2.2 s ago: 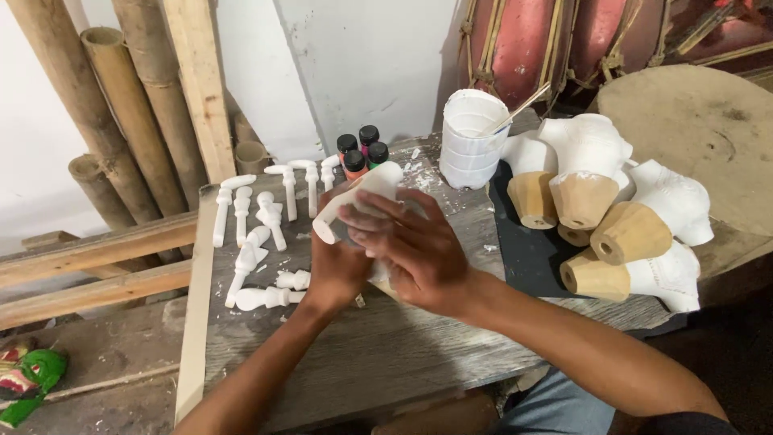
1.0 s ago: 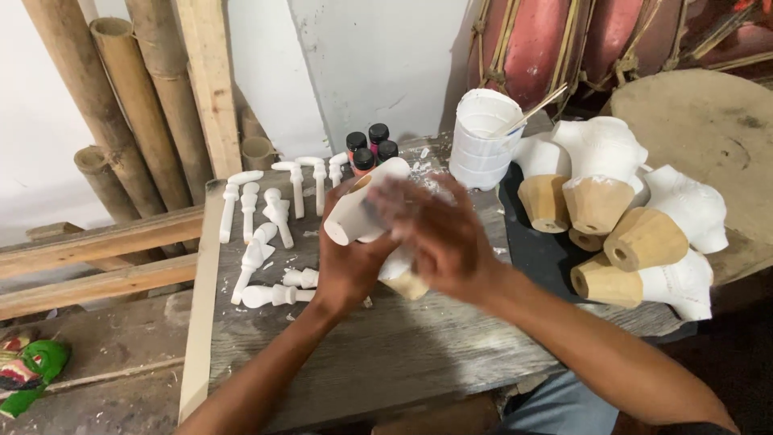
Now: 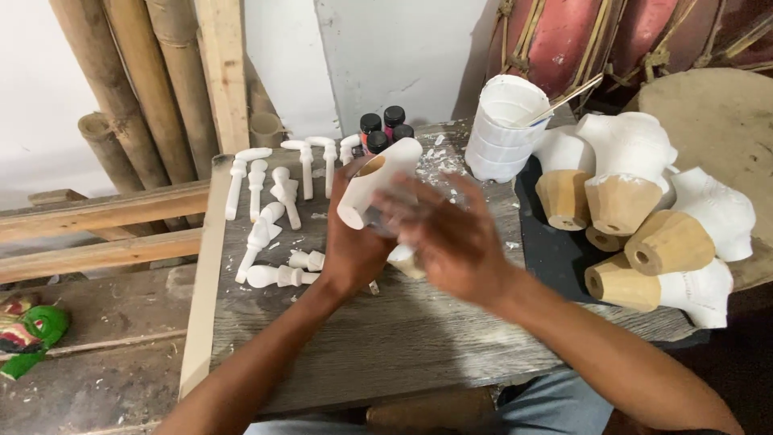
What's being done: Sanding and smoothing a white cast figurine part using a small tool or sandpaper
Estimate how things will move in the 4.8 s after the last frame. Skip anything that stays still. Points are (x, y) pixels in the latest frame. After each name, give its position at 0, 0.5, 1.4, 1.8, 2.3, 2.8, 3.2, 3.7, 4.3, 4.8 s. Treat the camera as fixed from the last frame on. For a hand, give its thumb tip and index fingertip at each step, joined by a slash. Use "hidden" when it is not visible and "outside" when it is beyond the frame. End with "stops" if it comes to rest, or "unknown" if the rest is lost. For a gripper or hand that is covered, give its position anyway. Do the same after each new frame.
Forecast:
white-painted wooden puppet torso: (372, 193) (390, 201) (404, 219) (412, 222) (410, 238) (415, 227) (409, 224) (410, 236) (408, 238) (405, 224)
small gray sandpaper piece: (380, 219) (417, 160) (411, 164) (433, 142) (403, 180) (429, 155) (430, 157) (406, 181) (408, 179) (424, 151)
left hand: (415, 218)/(373, 155) (422, 216)/(377, 155) (380, 195)/(395, 208) (398, 187)/(392, 172) (410, 200)/(382, 154) (401, 201)/(388, 161) (400, 198)/(385, 163) (405, 197)/(398, 171) (402, 197)/(395, 167) (382, 192)/(385, 174)
right hand: (400, 231)/(396, 243) (443, 175)/(427, 187) (435, 193)/(413, 195) (449, 172)/(429, 158) (422, 215)/(395, 210) (453, 181)/(431, 173) (445, 180)/(427, 181) (430, 202)/(403, 204) (429, 209)/(400, 212) (456, 179)/(430, 179)

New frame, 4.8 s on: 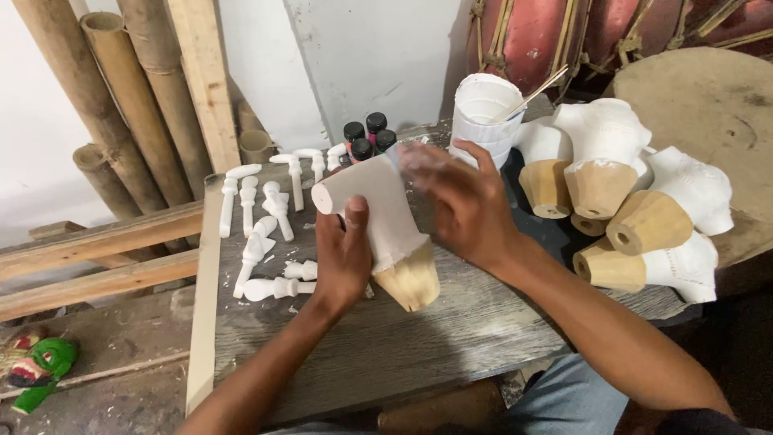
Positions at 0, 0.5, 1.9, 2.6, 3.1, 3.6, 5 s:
white-painted wooden puppet torso: (388, 227) (391, 230) (407, 231) (380, 231) (382, 219) (383, 192) (385, 252)
small gray sandpaper piece: (397, 156) (432, 146) (431, 155) (411, 172) (404, 162) (422, 164) (438, 194)
left hand: (362, 198)/(366, 181) (375, 177)/(371, 207) (369, 212)/(380, 199) (344, 176)/(391, 191) (337, 177)/(367, 171) (385, 233)/(335, 169) (395, 246)/(372, 199)
right hand: (430, 179)/(406, 182) (461, 151)/(439, 135) (435, 159)/(423, 147) (412, 175)/(405, 159) (419, 177)/(402, 181) (428, 177)/(411, 179) (426, 197)/(432, 177)

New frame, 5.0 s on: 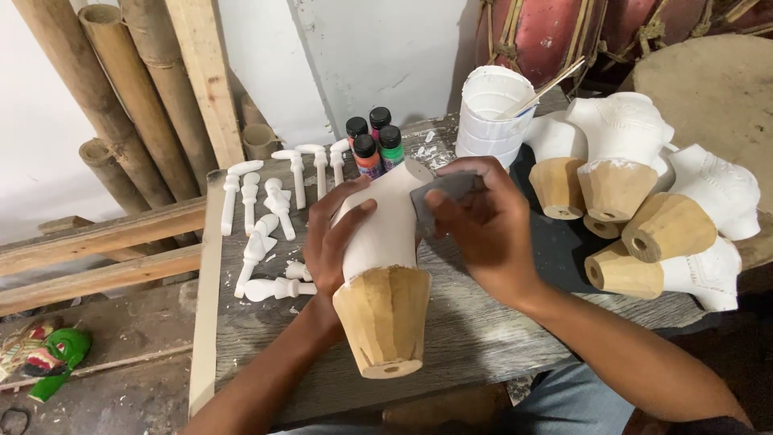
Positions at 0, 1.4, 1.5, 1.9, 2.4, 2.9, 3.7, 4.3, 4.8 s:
white-painted wooden puppet torso: (384, 260) (382, 260) (385, 262) (388, 260) (385, 256) (382, 253) (387, 252) (404, 266) (415, 267)
small gray sandpaper piece: (442, 196) (456, 193) (464, 192) (463, 192) (449, 195) (441, 196) (447, 191) (466, 189) (469, 181)
left hand: (395, 253)/(372, 203) (381, 272)/(372, 202) (389, 275)/(376, 202) (397, 273)/(379, 203) (400, 267)/(378, 202) (403, 258)/(373, 197) (409, 259)/(378, 198) (418, 248)/(400, 208) (408, 235)/(416, 215)
right hand: (429, 199)/(436, 178) (437, 195)/(452, 190) (442, 189)/(460, 188) (436, 191)/(452, 196) (435, 191)/(448, 203) (444, 189)/(449, 205) (445, 185)/(455, 194) (440, 183)/(463, 178) (443, 183)/(462, 174)

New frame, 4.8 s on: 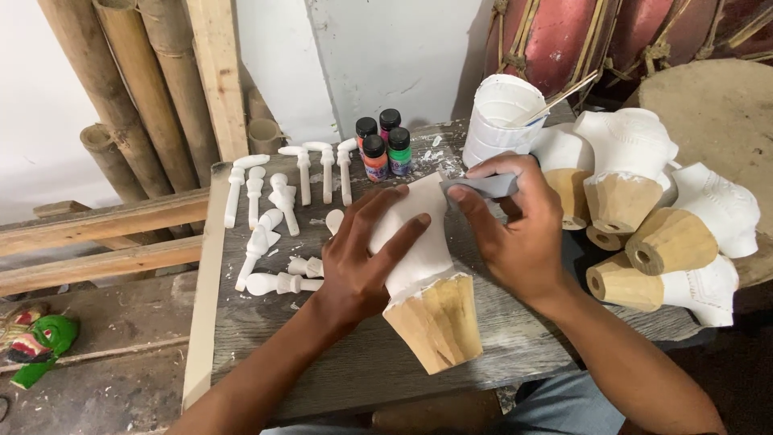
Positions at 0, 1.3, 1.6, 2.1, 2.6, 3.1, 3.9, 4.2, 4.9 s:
white-painted wooden puppet torso: (424, 268) (418, 267) (417, 266) (425, 277) (416, 263) (434, 271) (425, 263) (444, 281) (438, 273)
small gray sandpaper piece: (482, 186) (473, 191) (476, 196) (478, 210) (471, 203) (475, 193) (465, 197) (480, 197) (471, 199)
left hand: (418, 237)/(429, 217) (413, 236)/(427, 215) (417, 235)/(427, 212) (416, 237)/(433, 226) (420, 240)/(417, 210) (414, 240)/(434, 229) (413, 236)/(423, 217) (431, 240)/(455, 235) (416, 234)/(442, 225)
right hand: (456, 186)/(475, 179) (440, 193)/(464, 166) (436, 190)/(459, 188) (437, 193)/(472, 210) (438, 199)/(469, 207) (433, 186)/(462, 203) (431, 191)/(464, 205) (441, 174)/(471, 204) (437, 193)/(465, 207)

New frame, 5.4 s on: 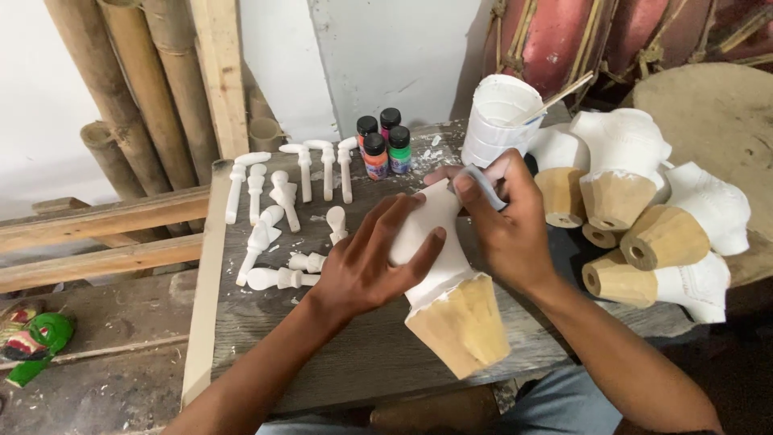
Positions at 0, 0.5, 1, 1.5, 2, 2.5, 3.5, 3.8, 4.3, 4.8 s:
white-painted wooden puppet torso: (444, 275) (443, 270) (385, 215) (386, 214) (413, 230) (423, 244) (431, 268) (431, 272) (433, 280) (424, 264)
small gray sandpaper piece: (483, 187) (479, 196) (465, 193) (472, 185) (484, 183) (479, 196) (478, 210) (476, 210) (480, 206) (465, 208)
left hand: (427, 237)/(444, 231) (425, 239)/(441, 227) (431, 229)/(399, 167) (434, 236)/(386, 188) (445, 245)/(403, 177) (440, 258)/(408, 202) (424, 232)/(428, 225) (422, 232)/(430, 232) (426, 241)/(431, 234) (416, 229)/(419, 216)
right hand: (450, 174)/(468, 192) (443, 185)/(475, 203) (439, 184)/(462, 194) (439, 177)/(460, 197) (457, 169)/(471, 188) (455, 178)/(478, 201) (429, 211)/(460, 221) (439, 202)/(471, 214) (456, 196)/(484, 206) (428, 201)/(457, 214)

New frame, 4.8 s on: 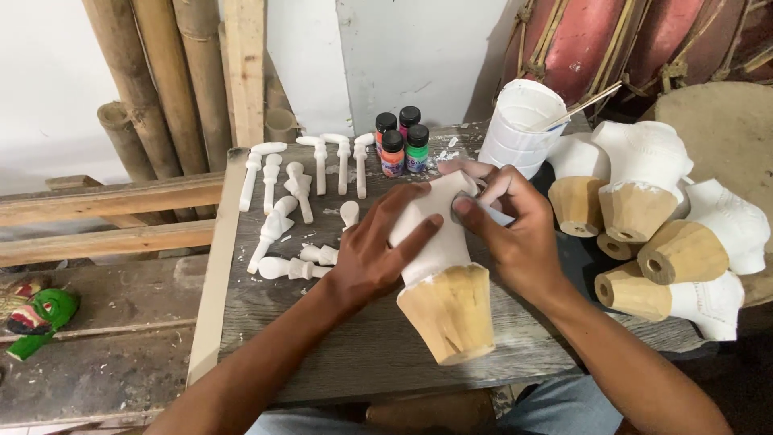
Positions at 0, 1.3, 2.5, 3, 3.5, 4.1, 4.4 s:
white-painted wooden puppet torso: (440, 263) (460, 288) (440, 274) (439, 269) (455, 291) (440, 272) (444, 266)
small gray sandpaper piece: (486, 210) (508, 206) (499, 201) (479, 226) (510, 202) (478, 215) (484, 202)
left hand: (432, 229)/(438, 215) (446, 235)/(450, 247) (428, 221)/(432, 225) (431, 220)/(431, 224) (447, 251)/(449, 253) (435, 235)/(441, 235) (435, 232)/(442, 225)
right hand: (448, 201)/(477, 215) (498, 202)/(523, 207) (487, 195)/(502, 207) (459, 220)/(493, 230) (501, 196)/(525, 211) (472, 210)/(496, 220) (498, 179)/(508, 202)

